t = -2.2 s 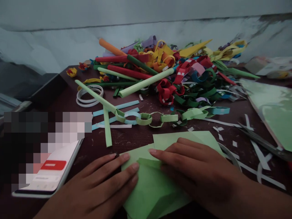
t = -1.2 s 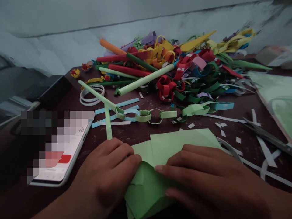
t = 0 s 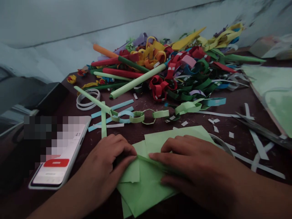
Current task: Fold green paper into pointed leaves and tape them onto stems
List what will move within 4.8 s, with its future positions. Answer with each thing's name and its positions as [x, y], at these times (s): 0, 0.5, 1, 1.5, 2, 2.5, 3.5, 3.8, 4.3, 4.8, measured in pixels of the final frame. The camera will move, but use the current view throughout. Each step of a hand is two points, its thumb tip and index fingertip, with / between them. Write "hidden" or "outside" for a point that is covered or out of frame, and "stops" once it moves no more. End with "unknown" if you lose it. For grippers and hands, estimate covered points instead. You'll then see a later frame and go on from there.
green paper folded into a pointed leaf: [142, 181] [144, 179] [140, 180] [147, 175] [143, 169] [139, 177] [137, 177] [140, 179] [144, 171] [139, 166]
left hand: [134, 152]/[135, 158] [133, 155]/[141, 151] [126, 156]/[122, 171] [130, 155]/[136, 159] [120, 155]/[128, 152] [116, 166]/[130, 158] [110, 176]/[123, 160] [115, 190]/[137, 169] [140, 194]/[143, 181] [122, 183]/[130, 181]
right hand: [163, 174]/[149, 161] [160, 163]/[158, 170] [157, 162]/[149, 156] [169, 161]/[152, 153] [172, 163]/[170, 154] [164, 173]/[153, 173] [160, 174]/[148, 169] [162, 174]/[152, 173] [162, 181]/[155, 183] [157, 169]/[160, 182]

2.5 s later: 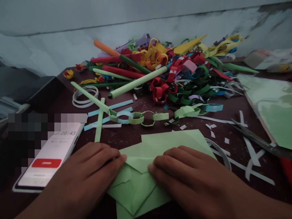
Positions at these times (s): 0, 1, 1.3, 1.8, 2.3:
green paper folded into a pointed leaf: [136, 181] [134, 181] [137, 183] [141, 174] [137, 170]
left hand: [112, 168]/[127, 161] [105, 180]/[120, 162] [111, 194]/[134, 172] [137, 199]/[141, 185] [119, 187]/[126, 185]
right hand: [162, 177]/[151, 177] [159, 179]/[145, 173] [161, 179]/[149, 177] [161, 186]/[152, 187] [155, 173]/[157, 186]

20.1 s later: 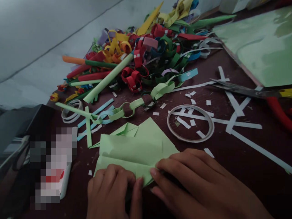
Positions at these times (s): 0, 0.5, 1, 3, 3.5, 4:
light green paper sheet: [130, 157] [131, 156] [130, 159] [126, 155] [125, 161] [150, 173]
right hand: [160, 177]/[151, 175] [159, 176]/[151, 174] [164, 188]/[155, 169] [157, 201]/[149, 170] [170, 206]/[151, 168] outside/[160, 206]

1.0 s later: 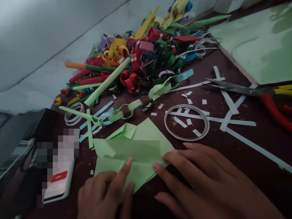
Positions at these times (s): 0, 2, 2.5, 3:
light green paper sheet: [129, 158] [126, 155] [124, 160] [147, 171]
left hand: [123, 182]/[127, 161] [133, 198]/[146, 174] [130, 194]/[141, 175] [112, 196]/[140, 180]
right hand: [160, 184]/[152, 167] [154, 197]/[147, 168] [166, 201]/[148, 166] outside/[157, 202]

